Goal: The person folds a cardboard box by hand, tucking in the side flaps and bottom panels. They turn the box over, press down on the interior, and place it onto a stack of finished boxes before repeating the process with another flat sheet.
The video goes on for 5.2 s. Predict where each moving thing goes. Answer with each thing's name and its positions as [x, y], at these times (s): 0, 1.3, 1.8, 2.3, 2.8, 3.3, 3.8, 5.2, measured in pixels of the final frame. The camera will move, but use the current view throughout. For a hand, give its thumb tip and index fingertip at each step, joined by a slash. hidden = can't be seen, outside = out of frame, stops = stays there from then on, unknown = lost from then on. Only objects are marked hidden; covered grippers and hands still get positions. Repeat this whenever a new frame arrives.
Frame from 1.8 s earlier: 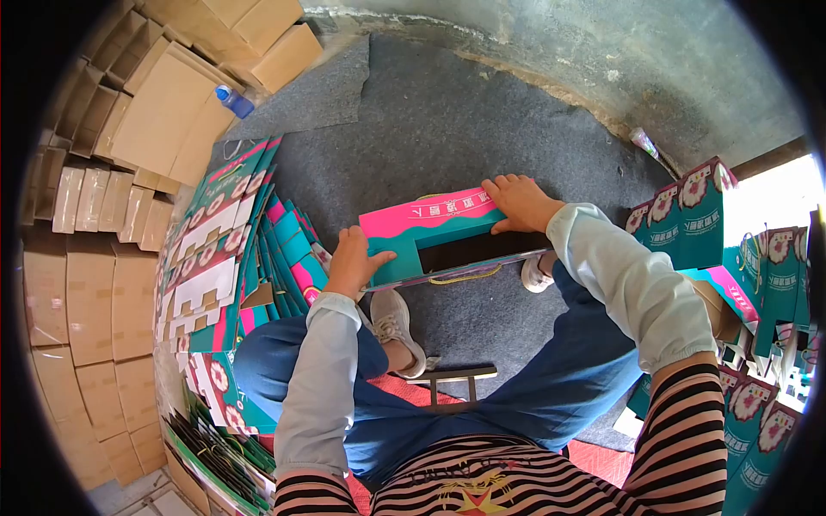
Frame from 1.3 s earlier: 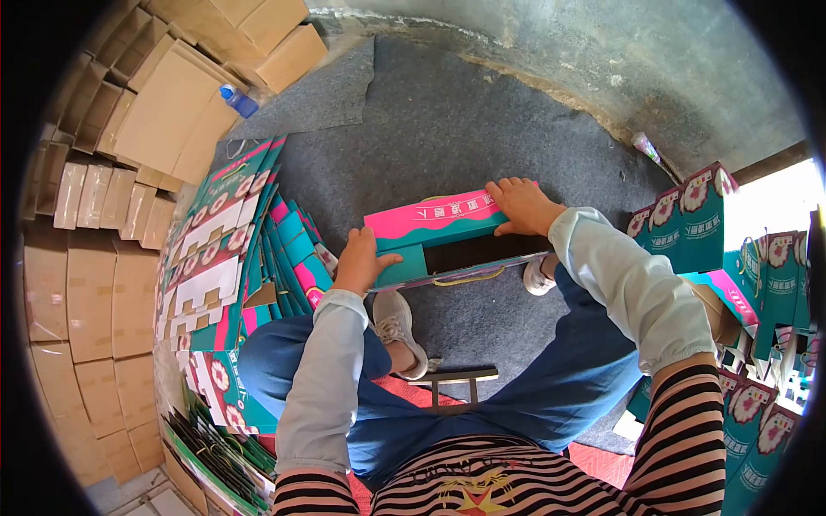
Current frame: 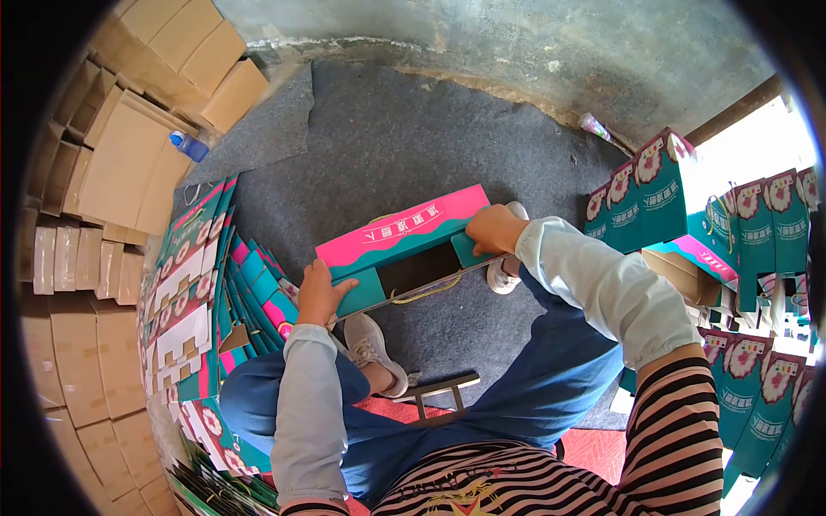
teal and pink cardboard box: [408, 252] [603, 99] [715, 194] [711, 190] [707, 162] stops
teal and pink cardboard box: [188, 239] [188, 239] [188, 239] [188, 239] [188, 239] [183, 254] [189, 246] [363, 248]
left hand: [355, 286]/[325, 271] [558, 129]/[535, 94] [699, 220]/[701, 181] [687, 239]/[703, 196] [566, 227]/[558, 184] [205, 272]/[194, 276] [208, 263]/[201, 269] [333, 261]/[305, 242]
right hand: [479, 255]/[482, 239] [723, 175]/[727, 170] [745, 271]/[749, 274] [754, 275]/[760, 272] [708, 247]/[710, 225] [471, 279]/[443, 270] [451, 267]/[427, 255] [452, 326]/[446, 313]

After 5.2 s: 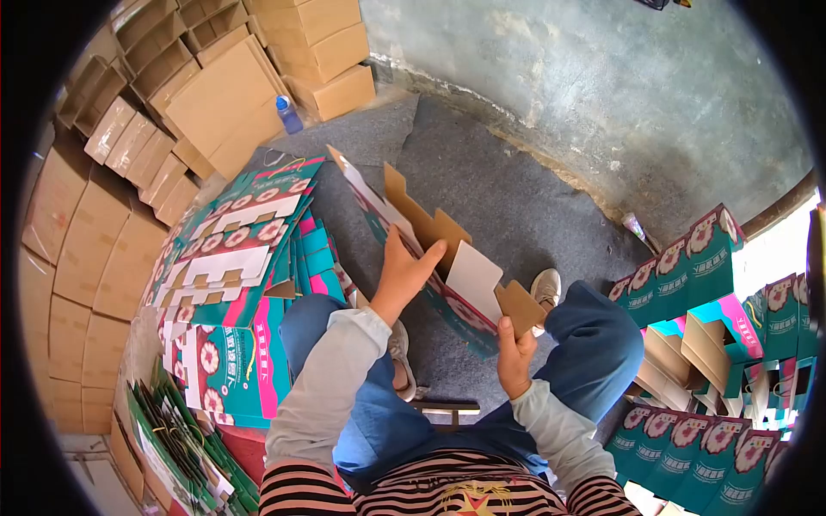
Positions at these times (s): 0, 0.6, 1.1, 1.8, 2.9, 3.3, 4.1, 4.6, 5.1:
teal and pink cardboard box: [432, 258] [456, 262] [458, 279] [466, 225] [477, 236] [478, 232] [499, 252] [508, 259] [505, 253]
left hand: [436, 243]/[409, 225] [416, 291]/[411, 280] [445, 280]/[437, 277] [362, 223]/[351, 212] [448, 255]/[442, 208] [458, 240]/[450, 198] [491, 262]/[480, 219] [492, 268]/[483, 226] [512, 293]/[485, 259]
right hand: [507, 320]/[502, 313] [515, 344]/[514, 323] [521, 253]/[505, 213] [506, 215]/[520, 221] [501, 203]/[510, 216] [507, 211]/[518, 224] [515, 255]/[525, 237] [539, 364]/[530, 349] [516, 286]/[525, 265]

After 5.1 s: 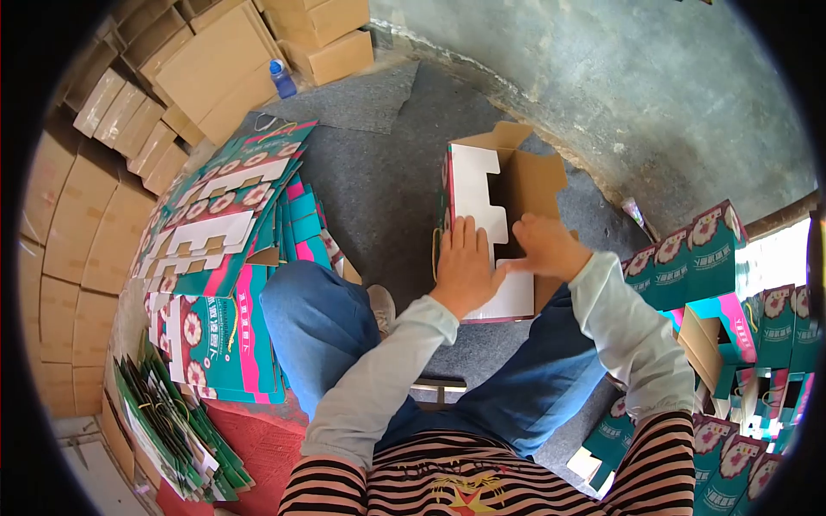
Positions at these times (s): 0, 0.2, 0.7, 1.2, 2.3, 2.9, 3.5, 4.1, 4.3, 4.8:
teal and pink cardboard box: [501, 226] [496, 227] [488, 229] [499, 235] [486, 232] [482, 233] [478, 242] [469, 228] [461, 225] [460, 240]
left hand: [507, 268]/[480, 229] [509, 285]/[481, 239] [529, 302]/[523, 281] [527, 313]/[526, 298] [480, 292]/[466, 252] [479, 295]/[470, 261] [390, 242]/[408, 261] [365, 248]/[384, 241] [371, 253]/[388, 243] [387, 243]/[367, 230]
right hand: [512, 260]/[522, 239] [515, 152]/[526, 150] [502, 172]/[509, 147] [524, 181]/[537, 161] [530, 263]/[516, 218] [528, 264]/[520, 231] [556, 174]/[540, 199] [552, 216]/[546, 188] [543, 230]/[537, 200] [537, 199]/[540, 180]

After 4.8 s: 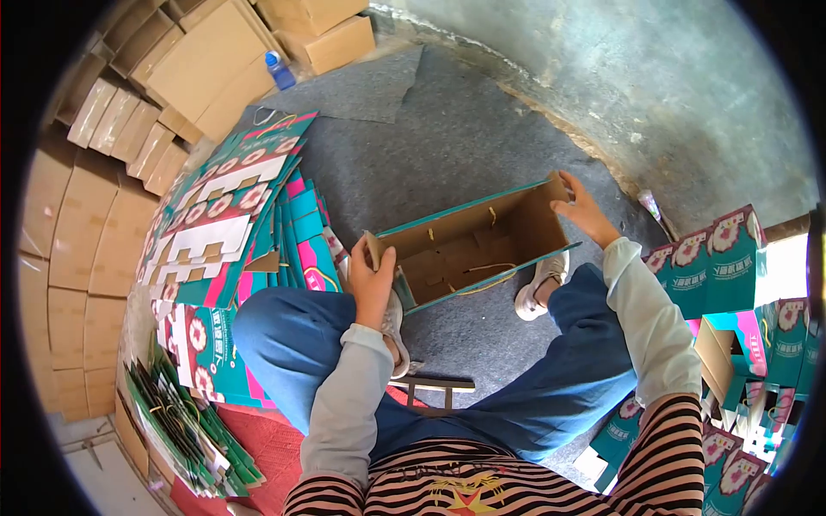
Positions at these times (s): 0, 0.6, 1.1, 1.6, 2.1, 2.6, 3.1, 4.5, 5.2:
left hand: [388, 250]/[367, 235] [388, 245]/[373, 232] [443, 273]/[415, 251] [431, 276]/[412, 268] [395, 263]/[401, 269] [396, 263]/[402, 268] [389, 262]/[396, 268] [389, 269]/[398, 269] [425, 277]/[397, 238]
right hand: [551, 200]/[555, 177] [529, 180]/[546, 171] [522, 185]/[544, 168] [535, 189]/[537, 181] [537, 208]/[537, 188] [536, 203]/[537, 184] [543, 198]/[539, 187] [505, 237]/[483, 203] [502, 238]/[485, 203]

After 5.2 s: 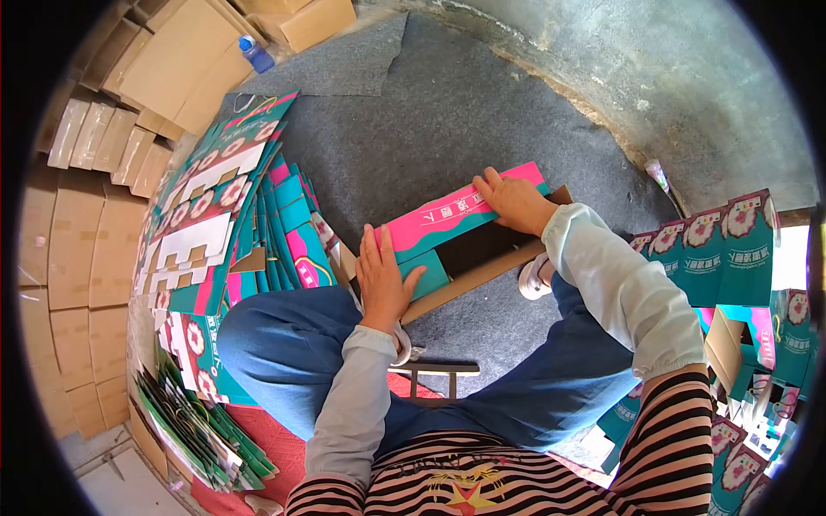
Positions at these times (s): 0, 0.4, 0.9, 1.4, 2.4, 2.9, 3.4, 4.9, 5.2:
teal and pink cardboard box: [458, 239] [468, 238] [465, 236] [464, 233] [490, 180] [771, 274] [782, 292] [789, 245] [789, 245]
left hand: [419, 266]/[384, 226] [412, 259]/[385, 225] [410, 258]/[386, 226] [410, 260]/[382, 227] [343, 200]/[374, 180] [784, 298]/[787, 215] [787, 355]/[808, 289] [256, 162]/[250, 158] [253, 161]/[251, 159]
right hand: [502, 218]/[481, 181] [540, 184]/[547, 164] [541, 226]/[550, 215] [547, 216]/[558, 209] [631, 161]/[623, 115] unknown

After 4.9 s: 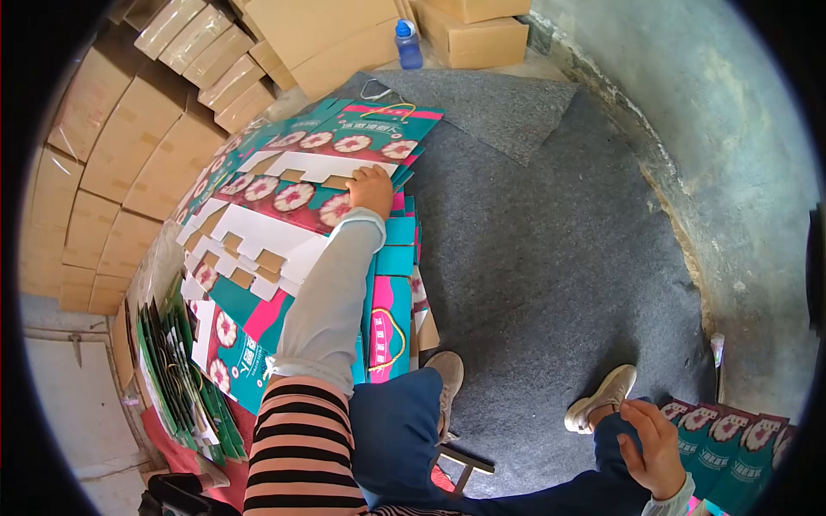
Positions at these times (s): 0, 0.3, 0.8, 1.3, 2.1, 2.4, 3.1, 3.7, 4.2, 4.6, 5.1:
teal and pink cardboard box: [338, 144] [338, 151] [445, 288] [622, 387] [565, 470] [511, 499] [490, 468] [601, 461] [602, 498] [560, 507] [620, 409]
left hand: [378, 182]/[373, 174] [380, 188]/[378, 184] [463, 351]/[474, 319] [518, 422]/[514, 362] [550, 394]/[538, 353] [462, 400]/[471, 394] [484, 397]/[487, 377] [509, 462]/[561, 432] [529, 449]/[569, 422] [563, 471]/[595, 435] [436, 381]/[450, 330]
right hand: [625, 439]/[627, 411] [607, 438]/[605, 410] [510, 317]/[503, 283] [701, 382]/[696, 350] [522, 498]/[541, 489] outside/[465, 509] [483, 399]/[510, 376] [653, 379]/[648, 374] [673, 413]/[712, 383] [619, 421]/[630, 400] [678, 438]/[697, 446]

